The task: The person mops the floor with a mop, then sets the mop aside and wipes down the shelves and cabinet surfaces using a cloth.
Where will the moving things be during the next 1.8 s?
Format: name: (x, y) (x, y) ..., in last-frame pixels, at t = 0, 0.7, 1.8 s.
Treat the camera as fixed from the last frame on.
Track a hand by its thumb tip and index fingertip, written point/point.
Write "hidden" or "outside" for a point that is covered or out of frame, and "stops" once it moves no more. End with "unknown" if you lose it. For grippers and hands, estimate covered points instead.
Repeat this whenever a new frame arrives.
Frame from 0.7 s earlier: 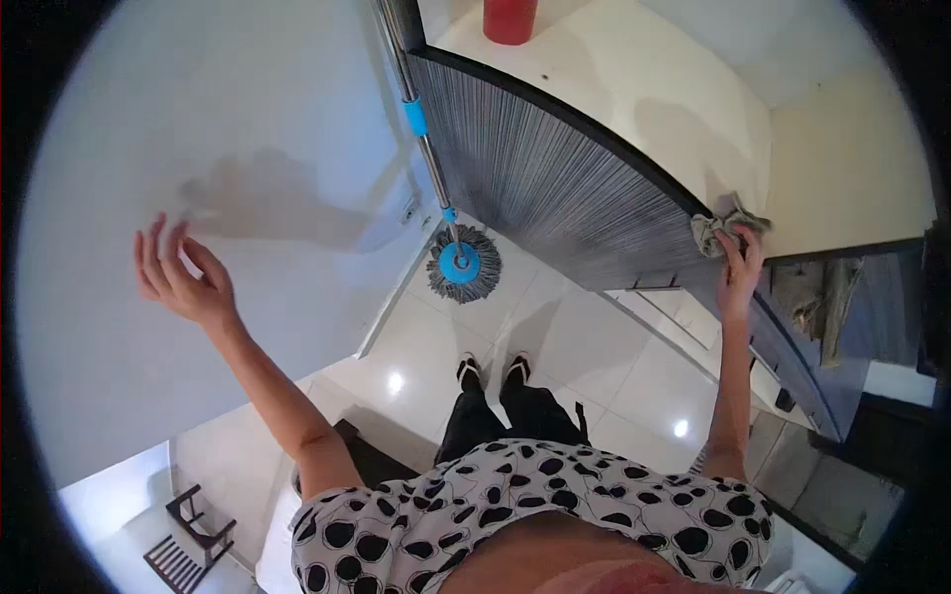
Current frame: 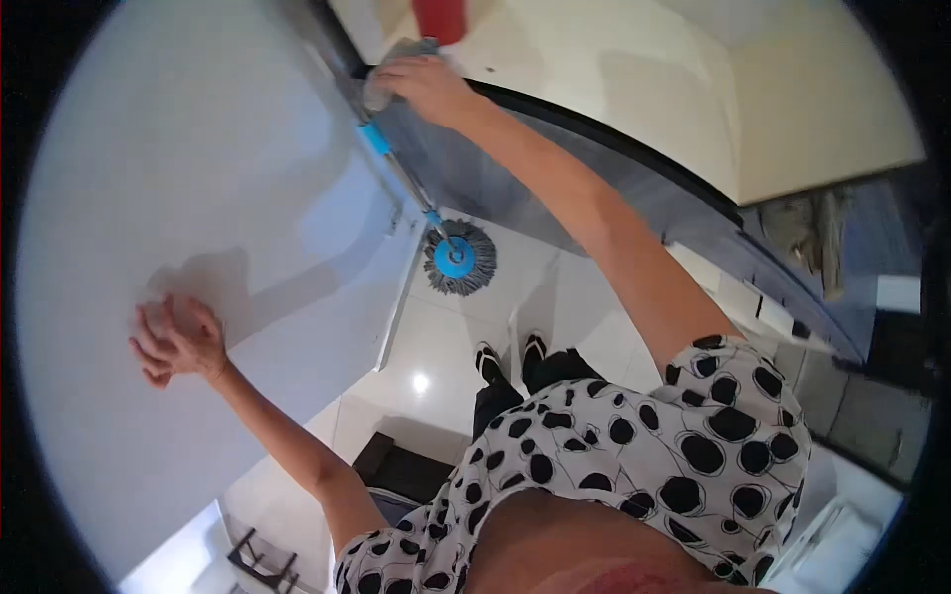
gray cleaning cloth: (395, 70) (721, 211) (507, 195)
left hand: (185, 296)/(168, 293) (184, 298)/(163, 296) (250, 289)/(246, 283)
right hand: (408, 87)/(379, 81) (729, 242)/(716, 220) (520, 215)/(512, 203)

